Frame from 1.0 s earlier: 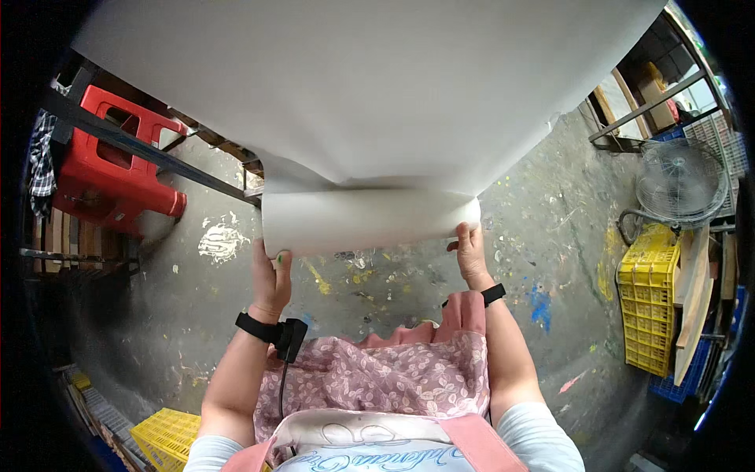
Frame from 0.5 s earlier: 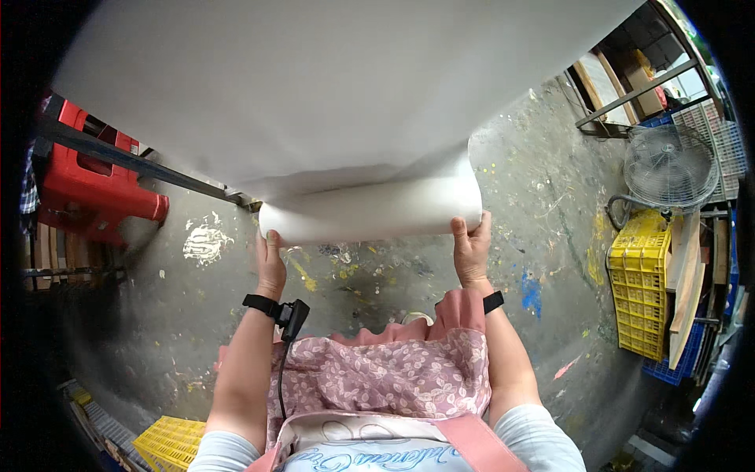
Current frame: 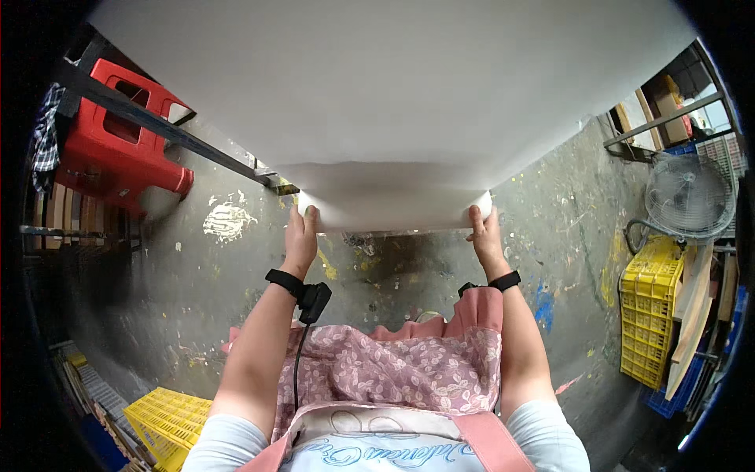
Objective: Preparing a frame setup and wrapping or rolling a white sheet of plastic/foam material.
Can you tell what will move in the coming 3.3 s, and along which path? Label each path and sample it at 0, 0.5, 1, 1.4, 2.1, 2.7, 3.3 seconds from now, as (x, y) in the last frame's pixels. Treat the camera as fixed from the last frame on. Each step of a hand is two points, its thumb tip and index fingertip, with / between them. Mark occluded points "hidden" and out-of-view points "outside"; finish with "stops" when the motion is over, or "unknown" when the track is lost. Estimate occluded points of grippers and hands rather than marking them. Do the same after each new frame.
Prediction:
roll of white sheet material: (394, 210) (390, 208) (399, 218) (386, 223) (386, 224) (388, 223) (390, 250)
left hand: (310, 207)/(307, 205) (320, 220)/(314, 215) (321, 218)/(318, 210) (323, 230)/(312, 218) (322, 221)/(317, 215) (327, 215)/(322, 210) (329, 237)/(324, 239)
right hand: (473, 206)/(477, 209) (458, 216)/(476, 211) (459, 229)/(481, 220) (450, 220)/(465, 218) (443, 208)/(465, 214) (443, 211)/(464, 208) (448, 238)/(460, 239)

